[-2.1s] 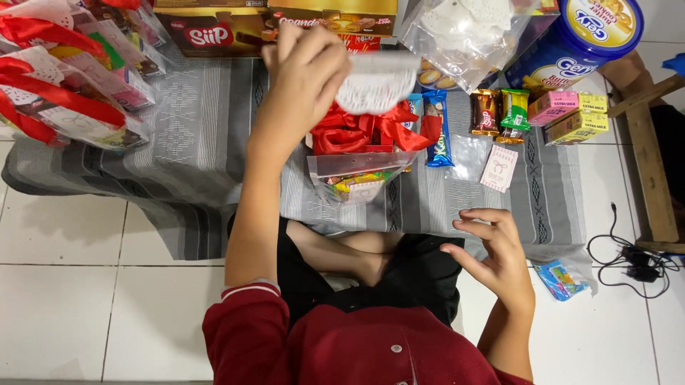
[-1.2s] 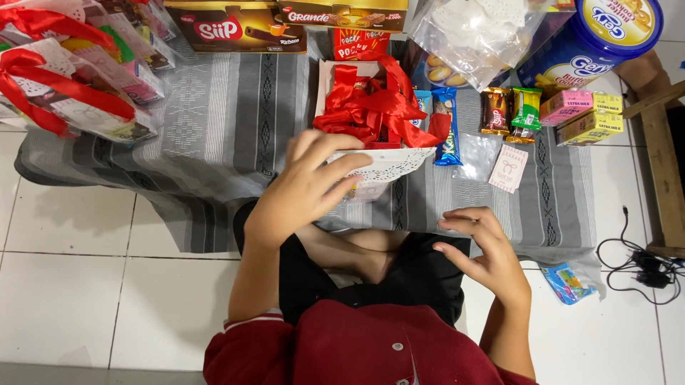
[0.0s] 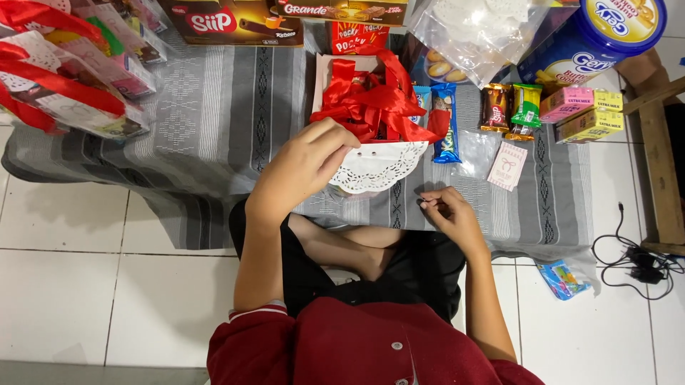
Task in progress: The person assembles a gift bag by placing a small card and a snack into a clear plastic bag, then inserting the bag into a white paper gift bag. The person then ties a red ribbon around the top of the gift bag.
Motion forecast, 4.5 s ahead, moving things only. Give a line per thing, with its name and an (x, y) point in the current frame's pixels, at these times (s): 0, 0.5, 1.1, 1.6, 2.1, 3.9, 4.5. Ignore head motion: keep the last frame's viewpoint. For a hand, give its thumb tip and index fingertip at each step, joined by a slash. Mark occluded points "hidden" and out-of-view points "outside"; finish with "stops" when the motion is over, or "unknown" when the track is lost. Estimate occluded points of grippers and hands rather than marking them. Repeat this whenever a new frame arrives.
red satin ribbon: hidden hidden (411, 118) (402, 114) (449, 109) hidden (392, 213)
left hand: (345, 150)/(356, 148) (349, 161)/(360, 148) (322, 259)/(328, 252) (295, 266)/(303, 262) (301, 268)/(307, 264) (375, 271)/(383, 265) (372, 240)/(393, 256)
right hand: (419, 206)/(422, 200) (421, 206)/(422, 199) (441, 143)/(436, 139) (410, 106)/(400, 93) (485, 138)/(494, 93) unknown

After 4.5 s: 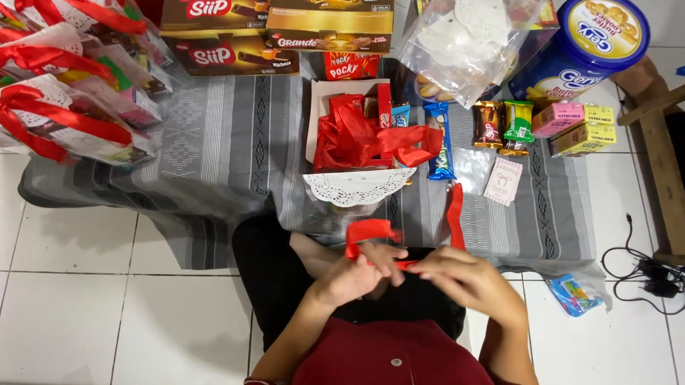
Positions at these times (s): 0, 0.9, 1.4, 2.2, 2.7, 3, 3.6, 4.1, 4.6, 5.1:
red satin ribbon: (383, 232) (392, 235) (402, 234) (403, 234) (402, 233) (401, 234) (401, 233) (400, 233) (398, 249) (391, 279)
left hand: (363, 260)/(384, 275) (392, 285)/(397, 295) (393, 287)/(385, 298) (391, 275)/(387, 284) (385, 275)/(383, 282) (384, 273)/(383, 280) (386, 272)/(385, 285) (387, 275)/(387, 293) (380, 278)/(379, 291) (354, 291)/(350, 270)
right hand: (430, 280)/(413, 272) (389, 293)/(384, 244) (394, 287)/(380, 286) (395, 274)/(388, 276) (394, 269)/(390, 273) (395, 273)/(390, 277) (396, 273)/(389, 275) (390, 282)/(384, 279) (473, 271)/(473, 267) (449, 271)/(449, 267)

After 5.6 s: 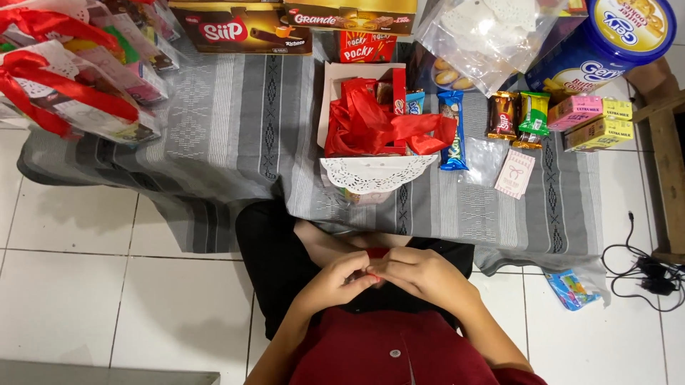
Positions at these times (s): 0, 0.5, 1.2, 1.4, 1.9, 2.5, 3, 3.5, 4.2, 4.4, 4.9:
white folded paper doily: (377, 173) (377, 173) (377, 173) (376, 176) (369, 179) (369, 182) (375, 183) (371, 184) (370, 188) stops
red satin ribbon: (376, 257) (374, 261) (389, 250) (409, 237) (401, 230) (399, 232) (401, 231) (403, 232) (408, 204) (406, 203) (407, 208)
clear plastic bag of snacks: (368, 194) (368, 194) (368, 194) (367, 198) (362, 199) (365, 201) (370, 200) (359, 200) (360, 206) stops
left hand: (375, 278)/(360, 281) (372, 282)/(365, 292) (356, 249)/(361, 243) (350, 187)/(356, 177) (364, 167)/(377, 158) (366, 171)/(378, 159) (366, 183)/(376, 178) (365, 174)/(374, 171) (365, 178)/(385, 158) stops
right hand: (377, 270)/(379, 277) (377, 285)/(388, 289) (401, 251)/(416, 261) (396, 203)/(414, 211) (380, 179)/(394, 186) (382, 179)/(396, 186) (381, 180)/(395, 186) (388, 182)/(397, 192) (386, 190)/(391, 187) (380, 194)/(386, 194) (383, 199)/(389, 207)

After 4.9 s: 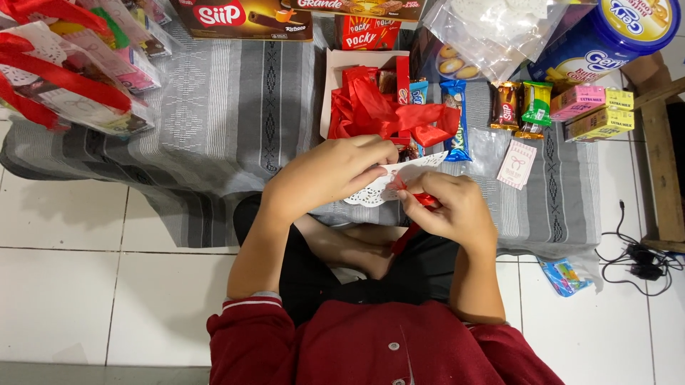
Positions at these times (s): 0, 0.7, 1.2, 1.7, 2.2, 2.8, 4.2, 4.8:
white folded paper doily: (385, 181) (384, 183) (383, 183) (384, 183) (395, 170) stops
red satin ribbon: (423, 200) (419, 201) (420, 199) (419, 197) (426, 210) (422, 224) (401, 245) (404, 234)
left hand: (382, 173)/(402, 152) (382, 174)/(404, 154) (382, 174)/(401, 155) (382, 174)/(401, 155) (395, 211)/(411, 189) (397, 226)/(400, 223) (400, 248)/(395, 247) (404, 245)/(412, 220)
right hand: (397, 191)/(403, 199) (391, 190)/(403, 202) (395, 188)/(405, 198) (392, 186)/(401, 194) (408, 211)/(412, 209) (410, 237)/(406, 223) (410, 246)/(417, 245) (413, 242)/(412, 240)

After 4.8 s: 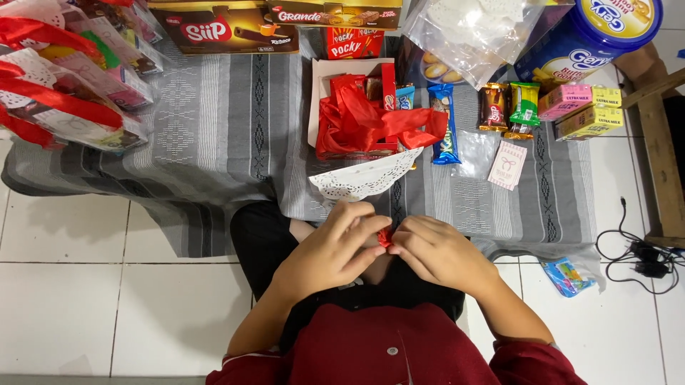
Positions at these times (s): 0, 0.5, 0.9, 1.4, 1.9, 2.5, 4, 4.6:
red satin ribbon: (384, 238) (384, 258) (386, 255) (398, 293) (386, 254) (397, 249) (409, 254) (408, 233)
left hand: (383, 250)/(390, 225) (386, 252)/(379, 262) (390, 270)/(390, 245) (388, 260)/(382, 261) (384, 246)/(378, 258) (381, 253)/(384, 237) (380, 269)/(374, 286) (351, 250)/(363, 246)
right hand: (393, 247)/(393, 245) (390, 259)/(398, 259) (399, 259)/(400, 259) (395, 257)/(377, 253) (395, 252)/(397, 255) (395, 251)/(396, 247) (397, 282)/(393, 283) (405, 222)/(409, 222)

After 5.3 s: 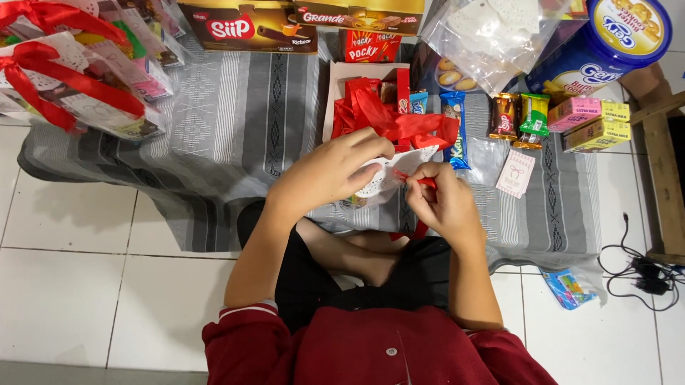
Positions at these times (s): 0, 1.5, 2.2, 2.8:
left hand: (376, 171)/(396, 150) (377, 171)/(394, 148) (371, 168)/(380, 170) (382, 169)/(386, 171)
right hand: (410, 181)/(415, 178) (399, 174)/(410, 171) (395, 176)/(404, 174) (400, 183)/(412, 175)

